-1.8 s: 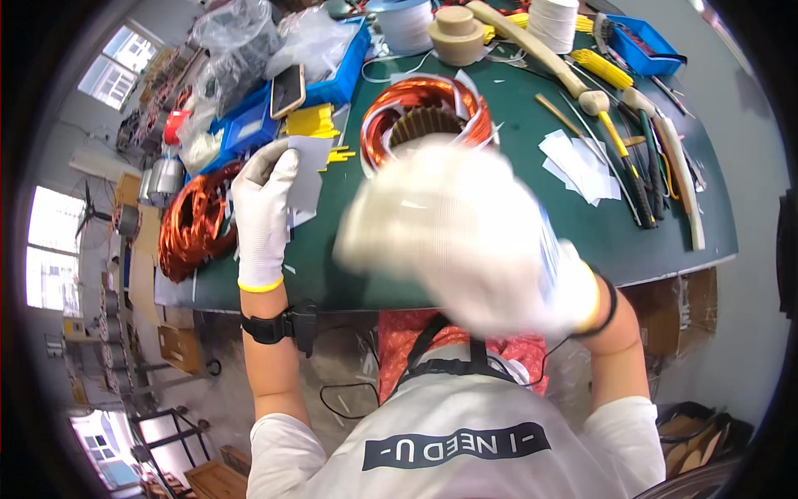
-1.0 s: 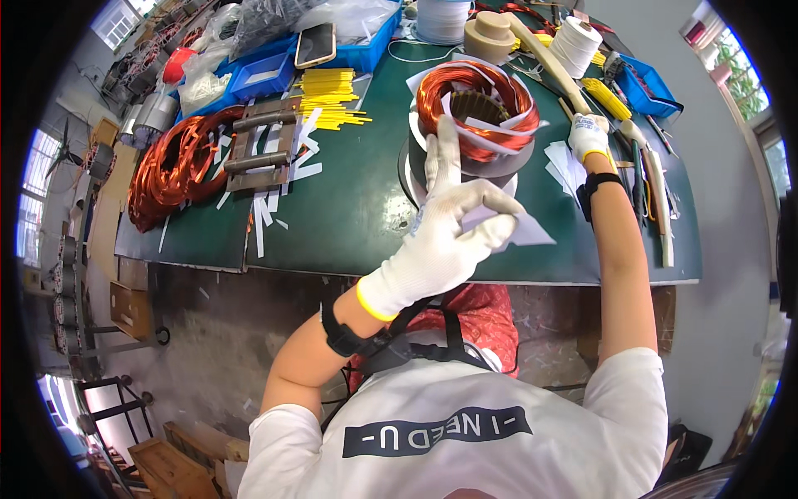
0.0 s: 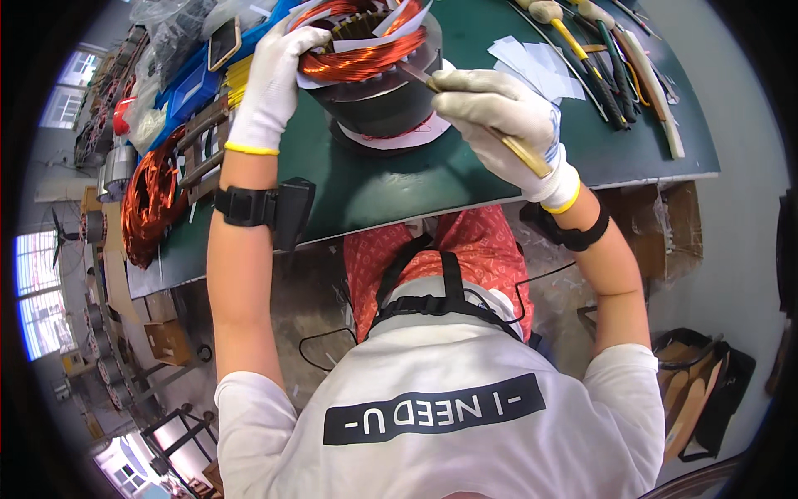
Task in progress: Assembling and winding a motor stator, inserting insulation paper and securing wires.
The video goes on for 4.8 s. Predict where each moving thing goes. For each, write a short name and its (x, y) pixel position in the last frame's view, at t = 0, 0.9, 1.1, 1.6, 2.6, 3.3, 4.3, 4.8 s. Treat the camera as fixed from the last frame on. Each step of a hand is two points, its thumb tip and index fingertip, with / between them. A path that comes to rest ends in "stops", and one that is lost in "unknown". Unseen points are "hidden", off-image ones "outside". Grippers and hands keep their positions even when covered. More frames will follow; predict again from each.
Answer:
white insulation paper sheet: hidden hidden (265, 51) (411, 230) (385, 78) (352, 75) (274, 92) (266, 84)
flat wooden-handled pick tool: (480, 121) (595, 35) (562, 51) (545, 45) stops
motor stator with copper windings: (372, 56) (369, 53) (365, 58) (365, 58) (372, 83) (368, 84) (369, 55) (357, 57)
left hand: (306, 35)/(319, 24) (316, 34)/(325, 12) (251, 51)/(249, 34) (391, 182)/(371, 163) (326, 31)/(328, 7) (325, 36)/(321, 14) (279, 38)/(282, 48) (279, 23)/(284, 30)
right hand: (450, 113)/(438, 99) (485, 29)/(478, 15) (571, 41)/(559, 39) (386, 151)/(359, 141) (412, 86)/(394, 81) (384, 87)/(371, 78) (376, 9)/outside (376, 9)/outside

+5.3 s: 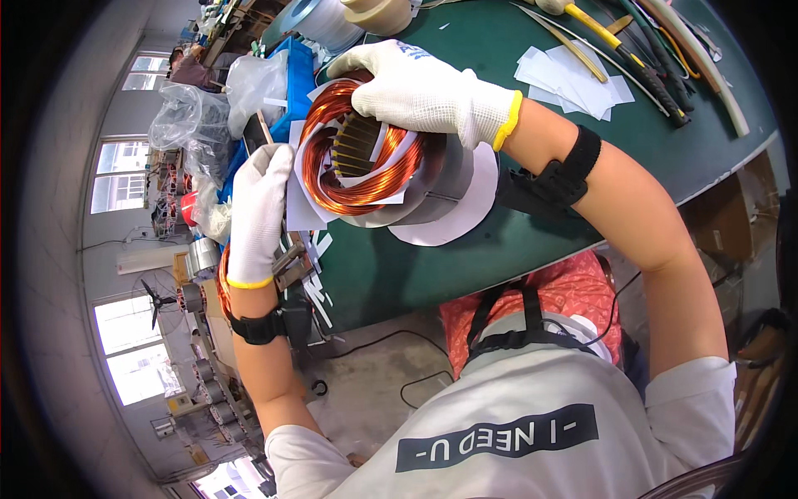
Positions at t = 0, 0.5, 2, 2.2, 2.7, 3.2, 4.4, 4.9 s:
white insulation paper sheet: (302, 202) (292, 191) (289, 185) (296, 194) (300, 172) (313, 166) (308, 161) hidden
flat wooden-handled pick tool: (571, 47) (571, 47) hidden hidden hidden outside (336, 26) (279, 55)
motor stator with copper windings: (374, 156) (376, 153) (378, 153) (377, 153) (381, 141) stops
left hand: (286, 145)/(295, 149) (291, 129)/(303, 132) (291, 126)/(300, 133) (289, 135)/(300, 140) (300, 117)/(309, 123) (306, 102)/(316, 114) (308, 110)/(316, 102) (303, 110)/(307, 103)
right hand: (365, 100)/(342, 78) (363, 98)/(342, 78) (345, 112)/(327, 108) (340, 90)/(325, 91) (569, 32)/(568, 22) outside (318, 50)/(322, 60) (287, 85)/(292, 77)

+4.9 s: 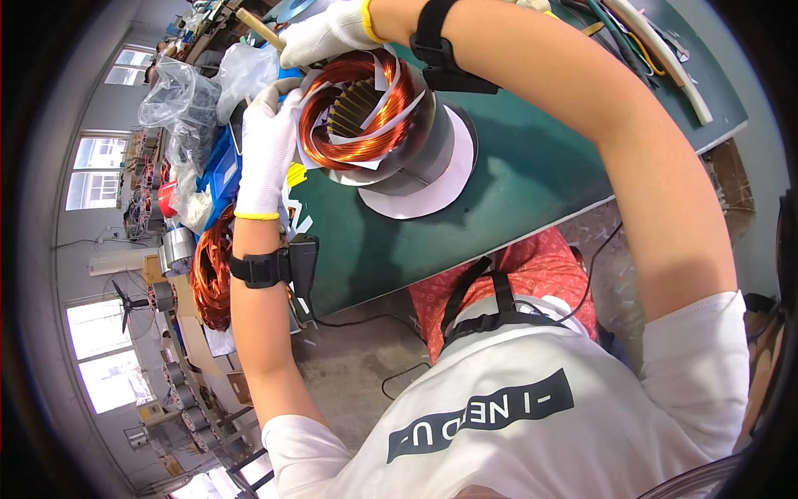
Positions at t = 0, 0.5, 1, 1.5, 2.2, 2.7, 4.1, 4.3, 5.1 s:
flat wooden-handled pick tool: (277, 42) (308, 34) (290, 37) (284, 41) (286, 25) (291, 35) (257, 37) (289, 16) (329, 39)
left hand: (296, 91)/(299, 86) (302, 92)/(308, 83) (300, 93)/(298, 91) (304, 94)/(310, 102) (309, 91)/(310, 91) (329, 96)/(311, 93) (308, 70)/(314, 70) (311, 71)/(316, 71) (288, 90)/(292, 81)
right hand: (280, 71)/(284, 66) (288, 17)/(298, 14) (273, 53)/(287, 52) (256, 42)/(263, 45) (261, 25)/(275, 26) (278, 50)/(298, 50) (277, 61)/(281, 45) outside (339, 63)/(345, 61)

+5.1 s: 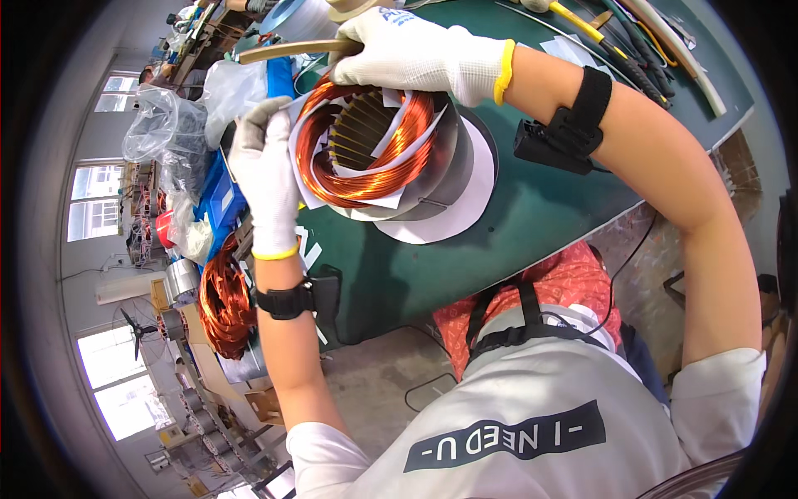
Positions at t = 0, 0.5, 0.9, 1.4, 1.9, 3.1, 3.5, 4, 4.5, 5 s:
white insulation paper sheet: (293, 131) (279, 163) (280, 168) (279, 169) (278, 171) (285, 165) (287, 169) (286, 165) hidden hidden
flat wooden-handled pick tool: (322, 46) (313, 46) (311, 47) hidden hidden hidden hidden hidden (341, 35) (343, 15)
left hand: (281, 110)/(283, 99) (289, 98)/(293, 107) (285, 105)/(291, 112) (290, 100)/(294, 112) (291, 98)/(294, 106) (292, 93)/(297, 103) (287, 105)/(296, 113) (297, 95)/(304, 105) (300, 98)/(296, 107) (290, 104)/(293, 116)
right hand: (336, 74)/(343, 70) (343, 70)/(348, 70) (335, 70)/(351, 77) (316, 18)/(316, 28) (320, 53)/(317, 47) (288, 22)/(301, 24) (345, 42)/(365, 41) (349, 48)/(363, 65) (341, 85)/(326, 68) (351, 45)/(345, 54)

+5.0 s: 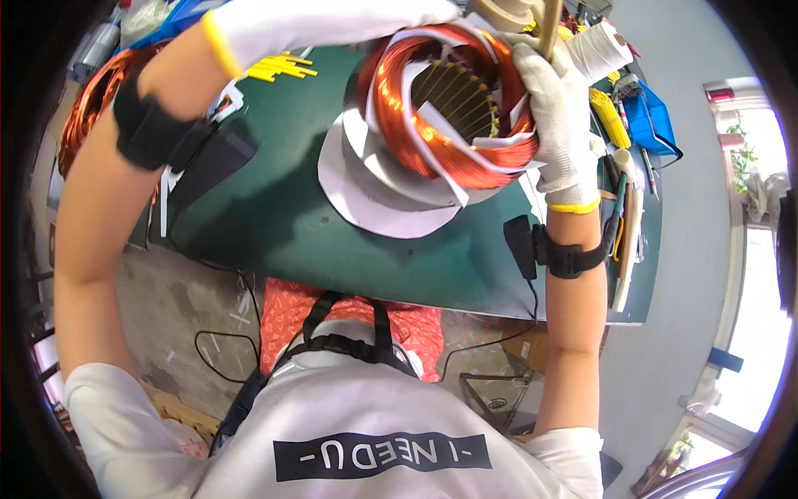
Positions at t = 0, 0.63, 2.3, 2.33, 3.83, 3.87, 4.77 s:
flat wooden-handled pick tool: (549, 31) (566, 48) (411, 38) (414, 34) (514, 25) (513, 24) (539, 39)
motor stator with copper windings: (439, 115) (436, 115) (441, 122) (441, 121) (415, 111) (415, 111) (435, 114)
left hand: (442, 10)/(409, 13) (455, 13)/(402, 24) (489, 40)/(502, 49) (485, 42)/(499, 49) (425, 22)/(400, 22) (429, 27)/(401, 29) (464, 20)/(474, 28)
right hand: (523, 47)/(498, 37) (517, 47)/(495, 38) (496, 54)/(512, 55) (493, 55)/(508, 53) (491, 32)/(470, 18) (493, 31)/(472, 16) (487, 40)/(492, 41)

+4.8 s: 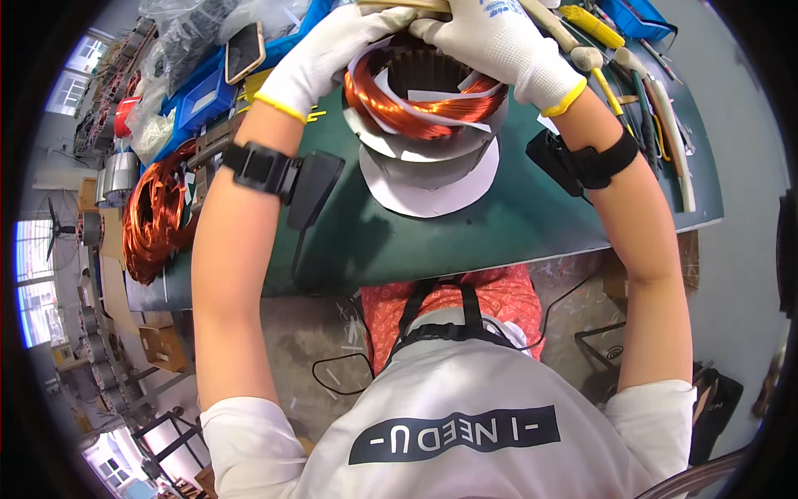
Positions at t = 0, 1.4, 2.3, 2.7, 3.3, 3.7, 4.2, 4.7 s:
flat wooden-handled pick tool: (418, 5) outside (395, 8) outside (565, 100) (520, 142) stops
motor stator with copper windings: (425, 100) (420, 95) (420, 108) (429, 101) (429, 101) (429, 97) (438, 94) (443, 93)
orange-handled scissors: (660, 135) (660, 135) (660, 135) (660, 135) (660, 135) (660, 135) (660, 132) (666, 207)
left hand: (396, 15)/(413, 14) (366, 25)/(354, 27) (401, 16)/(407, 17) outside (451, 61)/(440, 50) (466, 100)/(446, 102) (432, 100)/(419, 84) (394, 60)/(388, 23)
right hand: (419, 21)/(427, 18) (403, 17)/(398, 13) (420, 16)/(417, 9) (458, 23)/(460, 10) (575, 118)/(568, 93) (648, 146)/(645, 139) (653, 142)/(658, 137) (635, 203)/(651, 174)

